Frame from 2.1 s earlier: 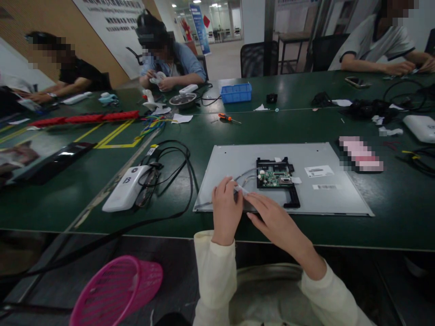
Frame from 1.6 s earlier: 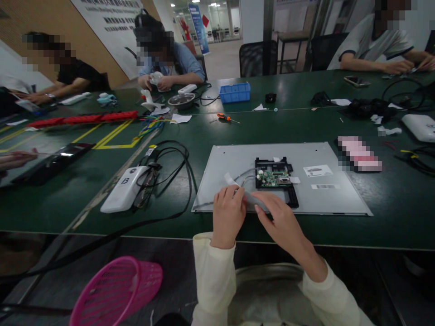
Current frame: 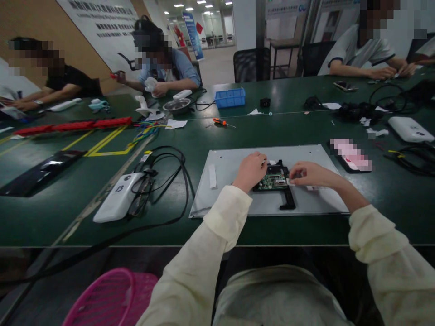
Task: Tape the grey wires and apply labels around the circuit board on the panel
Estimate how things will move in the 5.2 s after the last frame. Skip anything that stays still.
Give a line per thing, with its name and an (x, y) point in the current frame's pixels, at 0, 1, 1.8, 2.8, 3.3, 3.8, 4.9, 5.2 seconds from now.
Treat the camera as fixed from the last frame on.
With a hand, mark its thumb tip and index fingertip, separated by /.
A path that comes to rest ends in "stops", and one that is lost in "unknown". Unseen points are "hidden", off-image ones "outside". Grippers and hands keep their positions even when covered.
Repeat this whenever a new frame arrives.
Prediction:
small white tape piece: (272, 162) (273, 163) (294, 157) (294, 157) (292, 157) (294, 156) (272, 162) (272, 161)
right hand: (293, 182)/(291, 181) (274, 166)/(271, 165) (303, 159)/(294, 155) (299, 159)/(296, 160) (295, 159)/(294, 160) (294, 159)/(295, 159) (275, 163)/(273, 164) (298, 156)/(295, 156)

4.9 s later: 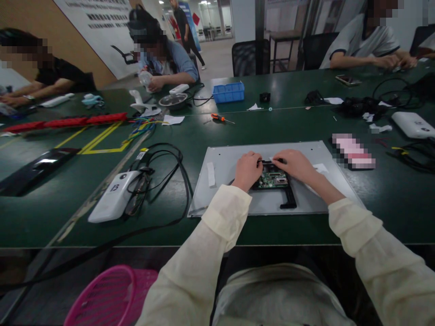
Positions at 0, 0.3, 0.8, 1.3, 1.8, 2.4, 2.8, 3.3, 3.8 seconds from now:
small white tape piece: hidden hidden (304, 170) (294, 176) (290, 177) stops
right hand: (275, 161)/(272, 162) (299, 153)/(295, 153) (306, 167)/(302, 165) (296, 175)/(293, 175) (290, 177)/(286, 176) (288, 175)/(283, 172) (293, 176)/(290, 174) (291, 181)/(289, 179) (290, 182)/(290, 181)

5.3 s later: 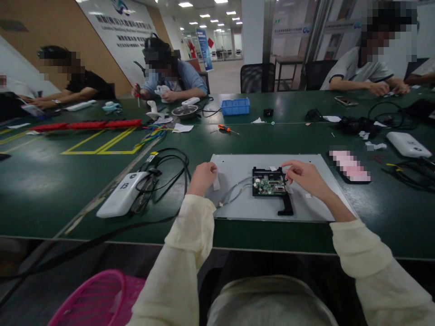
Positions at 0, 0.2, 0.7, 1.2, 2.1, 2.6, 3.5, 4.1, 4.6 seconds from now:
long white tape strip: (216, 179) (220, 175) (232, 190) (239, 196) (238, 194) (238, 193) (231, 184) (229, 184) (228, 189)
left hand: (214, 173)/(218, 171) (219, 166)/(219, 166) (230, 183)/(232, 183) (236, 194)/(239, 187) (236, 196)/(236, 191) (237, 197)/(234, 187) (243, 205)/(251, 197) (240, 202)/(248, 195) (241, 206)/(248, 194)
right hand: (287, 172)/(281, 169) (286, 176)/(279, 171) (245, 213)/(238, 197) (244, 220)/(236, 205) (248, 218)/(238, 207) (249, 217)/(238, 206) (252, 214)/(242, 210) (250, 213)/(239, 207) (252, 212)/(243, 208)

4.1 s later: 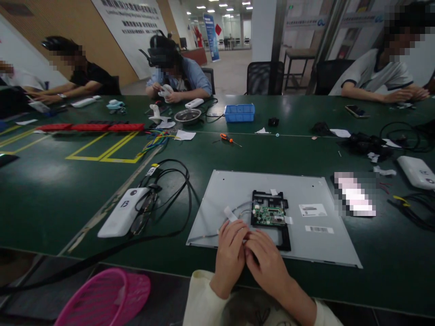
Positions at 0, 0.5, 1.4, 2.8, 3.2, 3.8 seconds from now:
long white tape strip: (231, 216) (230, 219) (234, 217) (220, 217) stops
small white tape piece: (289, 220) (289, 220) (289, 220) (294, 222) (293, 216) (311, 227)
left hand: (242, 239)/(250, 231) (243, 241)/(250, 230) (245, 238)/(250, 232) (254, 241)/(261, 227) (276, 242)/(277, 225) (276, 242)/(277, 224)
right hand: (251, 252)/(240, 246) (253, 249)/(245, 245) (255, 252)/(247, 251) (297, 231)/(291, 223) (296, 225)/(290, 217) (317, 210)/(316, 202)

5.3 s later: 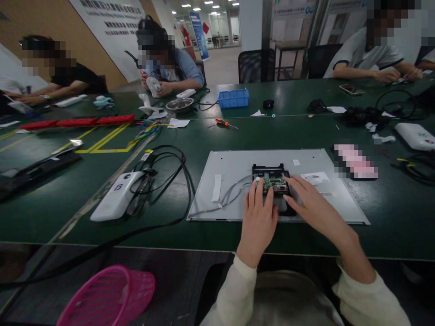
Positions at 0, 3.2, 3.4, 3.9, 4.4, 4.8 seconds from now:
left hand: (273, 207)/(275, 189) (276, 214)/(274, 193) (276, 214)/(275, 194) (271, 212)/(270, 193) (267, 211)/(265, 195) (268, 213)/(267, 197)
right hand: (287, 196)/(283, 178) (313, 231)/(305, 212) (294, 198)/(287, 191) (283, 206)/(279, 189) (280, 209)/(277, 188) (280, 210)/(277, 188)

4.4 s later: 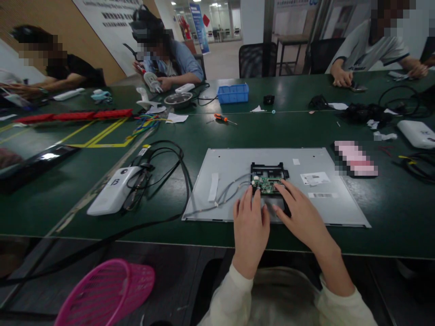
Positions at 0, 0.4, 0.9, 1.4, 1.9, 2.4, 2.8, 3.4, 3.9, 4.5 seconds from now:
small white tape piece: (311, 195) (311, 195) (311, 195) hidden hidden hidden (301, 182) (301, 184) (293, 183) (290, 188)
left hand: (263, 208)/(262, 192) (265, 210)/(264, 194) (265, 211)/(264, 193) (266, 212)/(264, 193) (266, 212)/(264, 193) (266, 212)/(264, 194) (256, 181)/(257, 168) (268, 169)/(273, 166) (266, 167)/(272, 164) (282, 189)/(293, 187)
right hand: (277, 207)/(275, 185) (277, 207)/(274, 186) (281, 203)/(281, 182) (300, 195)/(304, 181) (303, 196)/(305, 182) (301, 197)/(295, 186) (304, 181)/(297, 176) (303, 185)/(301, 185) (294, 183)/(296, 182) (289, 186)/(292, 184)

